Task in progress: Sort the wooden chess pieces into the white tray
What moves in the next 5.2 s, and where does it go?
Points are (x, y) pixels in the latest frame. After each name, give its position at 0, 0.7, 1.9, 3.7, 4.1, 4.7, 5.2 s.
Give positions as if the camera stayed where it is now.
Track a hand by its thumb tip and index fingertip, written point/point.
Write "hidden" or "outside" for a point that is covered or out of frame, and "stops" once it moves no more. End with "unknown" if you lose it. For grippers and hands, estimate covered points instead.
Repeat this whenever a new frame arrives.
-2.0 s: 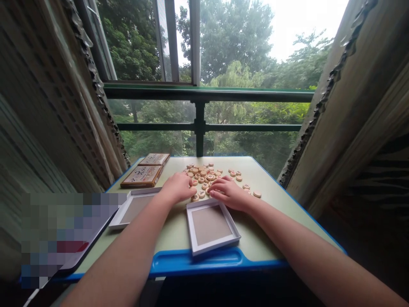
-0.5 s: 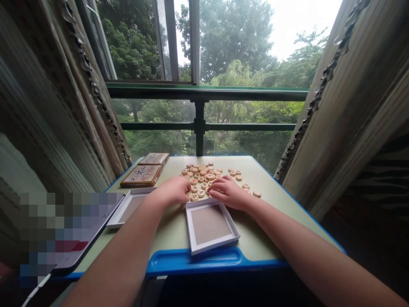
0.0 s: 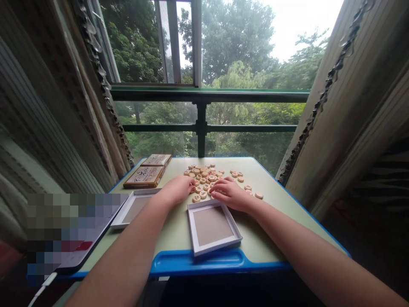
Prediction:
left hand: (194, 187)/(194, 189) (193, 186)/(195, 187) (190, 184)/(194, 183) (188, 182)/(194, 183) (187, 181)/(195, 180) (192, 181)/(195, 182) (189, 181)/(192, 184)
right hand: (211, 193)/(209, 195) (212, 190)/(210, 190) (213, 189)/(212, 192) (205, 176)/(201, 174) (206, 176)/(202, 174) (203, 175)/(201, 175) (197, 176)/(197, 179)

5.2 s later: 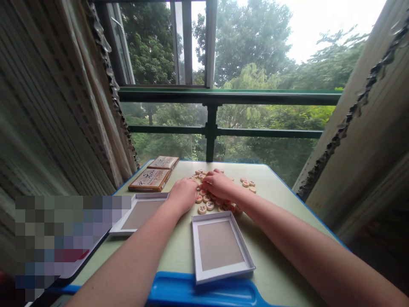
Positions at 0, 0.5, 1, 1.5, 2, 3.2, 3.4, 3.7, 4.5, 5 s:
right hand: (203, 183)/(204, 186) (209, 177)/(208, 177) (212, 179)/(211, 179) (205, 183)/(204, 184) (206, 181)/(208, 184) (205, 182)/(204, 180) (205, 184)/(202, 181) (206, 183)/(203, 182) (205, 183)/(202, 182) (206, 183)/(202, 175)

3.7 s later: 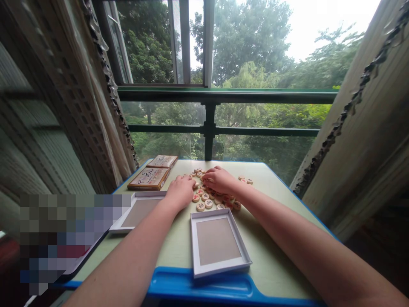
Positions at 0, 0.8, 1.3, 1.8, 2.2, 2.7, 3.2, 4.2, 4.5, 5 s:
right hand: (204, 182)/(202, 180) (203, 181)/(200, 181) (204, 181)/(200, 173) (205, 180)/(201, 173) (206, 180)/(201, 173) (204, 181)/(200, 178) (208, 178)/(202, 179) (220, 185)/(220, 183) (219, 184)/(218, 182) (235, 176)/(234, 175)

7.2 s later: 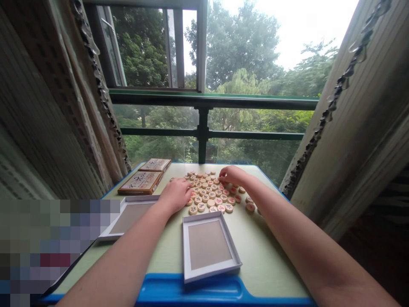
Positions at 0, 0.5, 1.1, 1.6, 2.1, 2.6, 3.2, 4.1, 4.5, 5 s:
right hand: (220, 179)/(221, 179) (222, 172)/(223, 177) (231, 178)/(234, 179) (233, 177)/(229, 176) (235, 176)/(229, 176) (212, 178)/(211, 177) (213, 175)/(213, 176) (208, 179)/(209, 180) (212, 175)/(210, 174) (204, 185)/(207, 185)

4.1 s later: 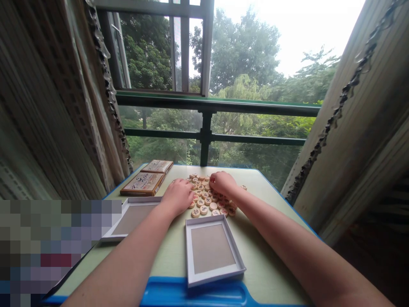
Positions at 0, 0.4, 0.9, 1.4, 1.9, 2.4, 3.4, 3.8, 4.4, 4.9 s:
right hand: (211, 182)/(211, 183) (215, 178)/(212, 177) (207, 188)/(209, 188) (211, 186)/(207, 184) (205, 184)/(202, 185) (208, 182)/(203, 181) (209, 182)/(203, 177) (209, 184)/(205, 183) (211, 178)/(209, 180) (207, 182)/(206, 181)

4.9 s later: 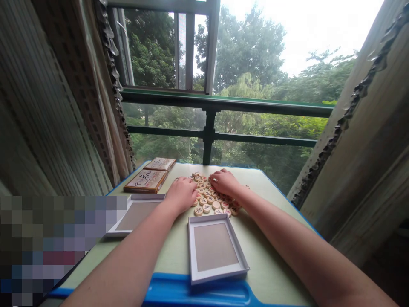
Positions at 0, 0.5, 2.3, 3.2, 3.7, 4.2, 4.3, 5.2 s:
left hand: (197, 190)/(196, 190) (197, 189)/(196, 190) (197, 190)/(196, 191) (197, 190)/(196, 191) (197, 190)/(196, 191) (196, 190)/(196, 191) (195, 190)/(196, 190) (195, 198)/(198, 197)
right hand: (210, 180)/(209, 180) (209, 183)/(211, 184) (211, 181)/(211, 181) (212, 175)/(214, 180) (214, 176)/(217, 180) (214, 178)/(214, 179) (215, 178)/(214, 180) (218, 176)/(218, 179)

